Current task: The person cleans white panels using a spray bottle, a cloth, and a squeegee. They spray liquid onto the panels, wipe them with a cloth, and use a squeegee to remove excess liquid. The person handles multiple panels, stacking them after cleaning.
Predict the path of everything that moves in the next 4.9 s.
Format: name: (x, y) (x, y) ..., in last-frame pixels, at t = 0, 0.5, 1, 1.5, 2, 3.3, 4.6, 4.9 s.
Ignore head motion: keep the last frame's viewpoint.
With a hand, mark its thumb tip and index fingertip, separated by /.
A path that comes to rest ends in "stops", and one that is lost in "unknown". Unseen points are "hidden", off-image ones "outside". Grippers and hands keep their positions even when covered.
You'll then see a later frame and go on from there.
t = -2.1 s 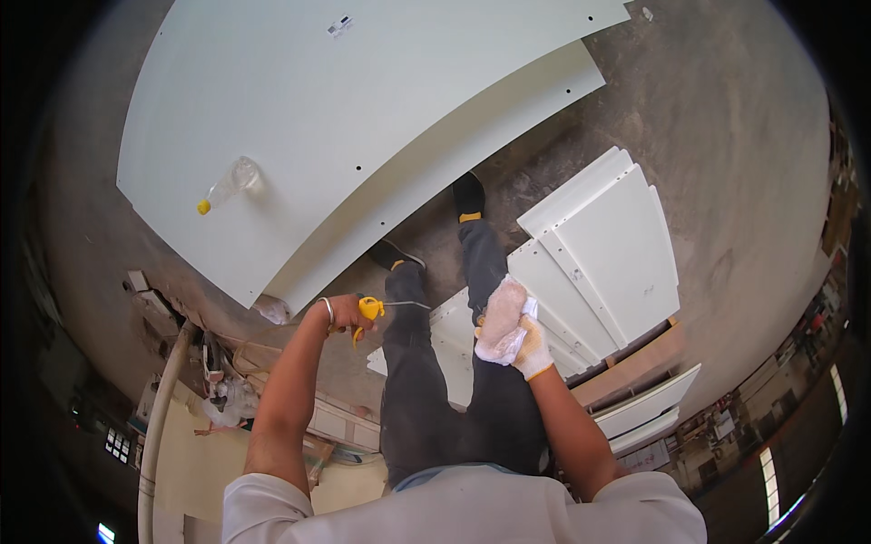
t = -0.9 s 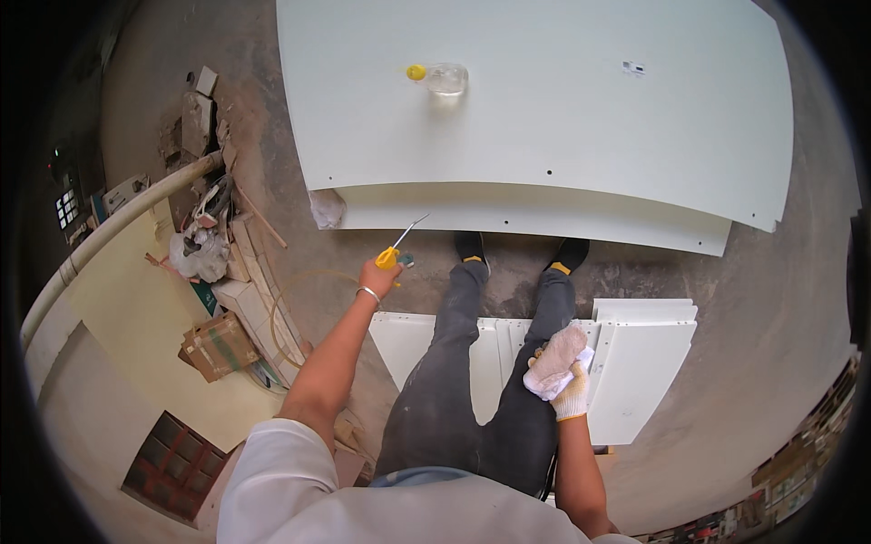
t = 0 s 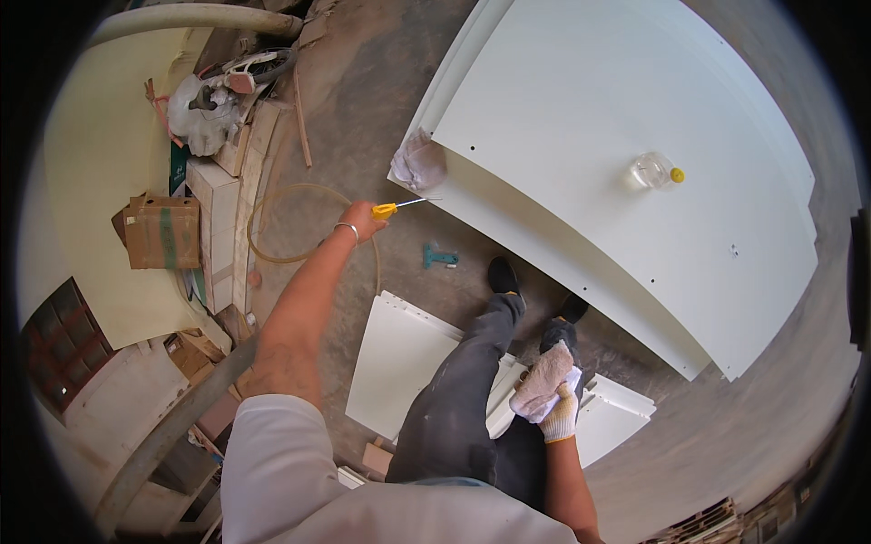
yellow air blow gun with hose: (384, 211) (339, 218) (389, 175) stops
folded white and tan cloth: (544, 382) (535, 334) (573, 286) (580, 285) (577, 173) (581, 184) (562, 130) (562, 130)
teal scraper squeegee: (437, 257) (437, 257) (437, 257) (437, 257) (437, 257) (437, 257) (437, 257) (424, 270)
left hand: (386, 227)/(378, 214) (355, 230)/(353, 217) (475, 204)/(491, 170) (463, 221)/(478, 189) (462, 114)/(461, 86) (511, 8)/outside (473, 58)/(471, 54) (474, 51)/(466, 61)
right hand: (564, 387)/(544, 364) (564, 344)/(541, 331) (591, 311)/(565, 296) (585, 296)/(575, 286) (582, 179)/(575, 174) (593, 206)/(591, 199) (504, 236)/(506, 233) (433, 265)/(435, 275)

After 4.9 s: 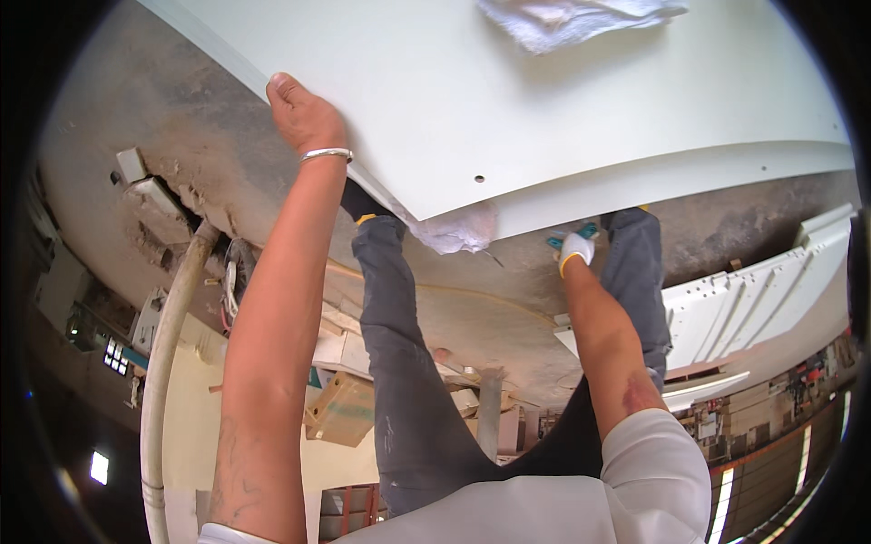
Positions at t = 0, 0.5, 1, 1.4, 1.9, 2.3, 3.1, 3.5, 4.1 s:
teal scraper squeegee: (566, 241) (524, 259) (493, 205) (479, 187) (461, 212) (480, 215) (347, 54) (354, 75) outside
left hand: (276, 73)/(298, 80) (274, 73)/(291, 70) (425, 185)/(418, 179) (440, 202)/(443, 197) (396, 208)/(407, 201) (416, 255)/(426, 251) (392, 264)/(404, 258) (288, 379)/(288, 366) (233, 294)/(227, 273)
right hand: (570, 232)/(580, 234) (534, 244)/(547, 238) (540, 211)/(530, 201) (506, 219)/(510, 205) (487, 254)/(469, 215) (488, 260)/(476, 216) (356, 98)/(348, 56) (362, 112)/(356, 74) outside

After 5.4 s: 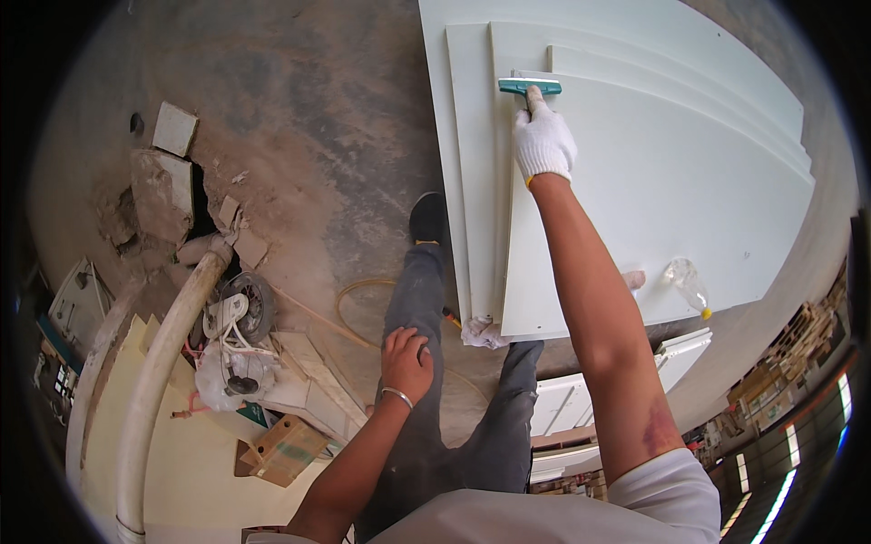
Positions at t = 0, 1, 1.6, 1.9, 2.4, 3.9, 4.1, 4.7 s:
teal scraper squeegee: (531, 92) (694, 127) (621, 100) (558, 85) (584, 97) (407, 243) (403, 256) (457, 261)
left hand: (423, 352)/(423, 340) (464, 327)/(466, 315) (468, 328)/(471, 316) (463, 331)/(466, 319) (462, 330)/(465, 319) (377, 220)/(377, 210) (385, 239)/(389, 236) (323, 277)/(321, 268)
right hand: (524, 110)/(532, 92) (712, 144)/(695, 121) (655, 115)/(622, 92) (598, 93)/(559, 77) (615, 105)/(581, 84) (439, 257)/(411, 235) (436, 269)/(405, 252) (461, 291)/(461, 259)

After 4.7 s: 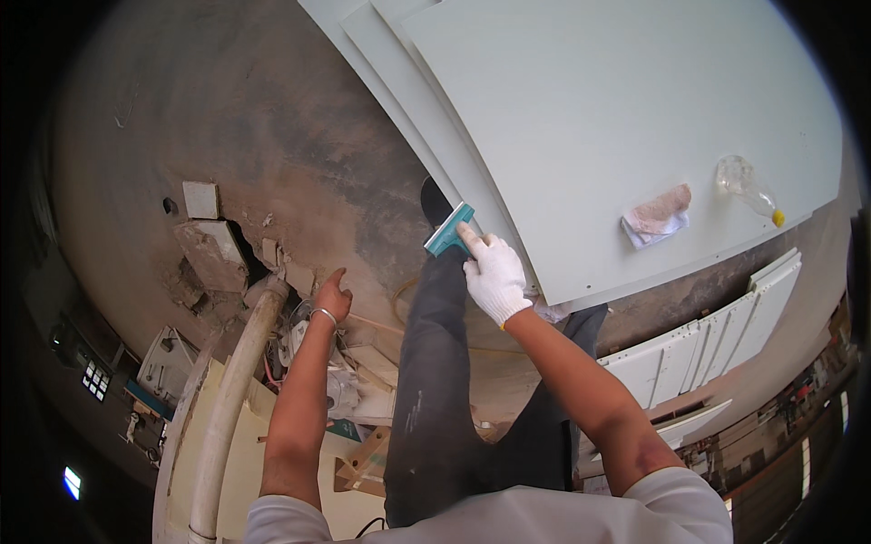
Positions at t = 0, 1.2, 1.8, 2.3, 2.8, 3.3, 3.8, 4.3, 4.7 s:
teal scraper squeegee: (455, 234) (503, 296) (514, 294) (600, 272) (702, 227) (703, 218) (717, 209) (782, 196) (810, 190)
left hand: (347, 286)/(344, 278) (472, 291)/(490, 259) (507, 311)/(515, 287) (597, 287)/(602, 268) (695, 239)/(699, 220) (691, 235)/(706, 211) (708, 221)/(720, 202) (778, 206)/(782, 190) (808, 197)/(810, 183)
right hand: (470, 265)/(458, 230) (502, 295)/(494, 295) (504, 292)/(501, 285) (591, 269)/(583, 264) (701, 219)/(696, 216) (699, 244)/(694, 248) (640, 352)/(633, 348) (709, 327)/(700, 322) (756, 318)/(748, 313)

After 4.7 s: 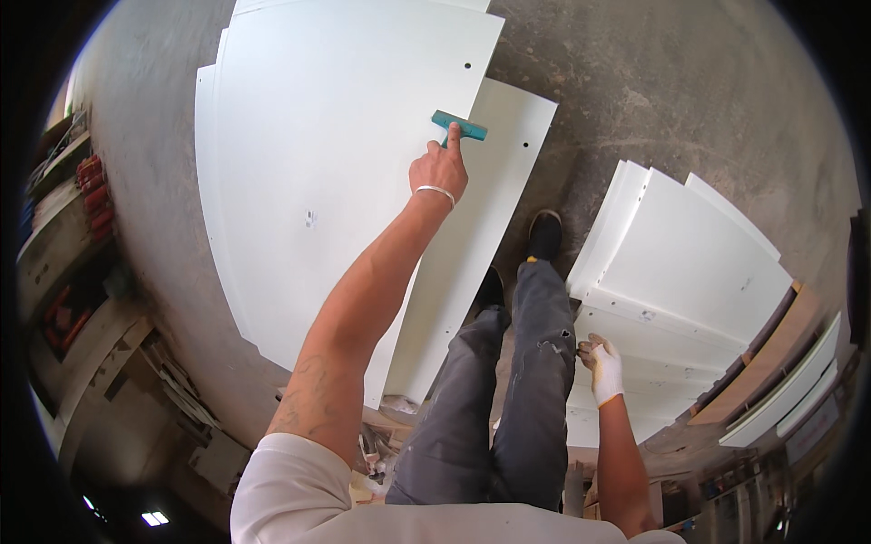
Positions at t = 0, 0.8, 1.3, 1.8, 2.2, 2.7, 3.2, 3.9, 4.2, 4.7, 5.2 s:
teal scraper squeegee: (457, 132) (499, 59) (502, 56) (502, 60) (518, 57) (411, 30) (461, 34) (316, 16) (284, 17) (259, 27) outside
left hand: (449, 160)/(450, 124) (517, 78)/(490, 55) (534, 64)/(496, 62) (527, 60)/(494, 67) (543, 57)/(510, 65) (438, 25)/(409, 39) (490, 29)/(452, 40) (331, 10)/(316, 25) (295, 12)/(283, 27) (269, 18)/(260, 35) outside
right hand: (594, 339)/(590, 333) (674, 209)/(661, 209) (728, 86)/(714, 80) (717, 15)/(706, 15) outside outside outside outside outside unknown

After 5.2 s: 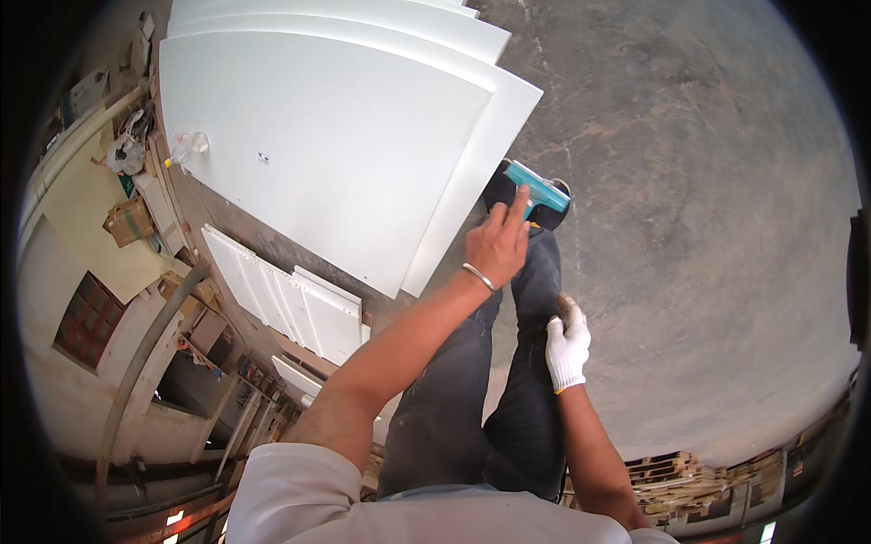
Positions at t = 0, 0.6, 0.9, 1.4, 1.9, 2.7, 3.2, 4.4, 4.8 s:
teal scraper squeegee: (533, 193) (614, 266) (621, 252) (599, 236) (578, 252) (510, 148) (500, 115) (519, 116) (403, 53)
left hand: (525, 227)/(523, 186) (495, 234)/(477, 203) (496, 201)/(446, 184) (538, 223)/(540, 204) (575, 244)/(579, 233) (500, 207)/(501, 190) (348, 129)/(328, 125) (330, 106)/(304, 116) (331, 105)/(304, 116)
right hand: (556, 318)/(563, 294) (608, 268)/(604, 266) (618, 252)/(611, 251) (595, 243)/(593, 250) (577, 268)/(577, 264) (514, 167)/(522, 152) (505, 128)/(514, 116) (533, 141)/(521, 111) (418, 67)/(411, 50)

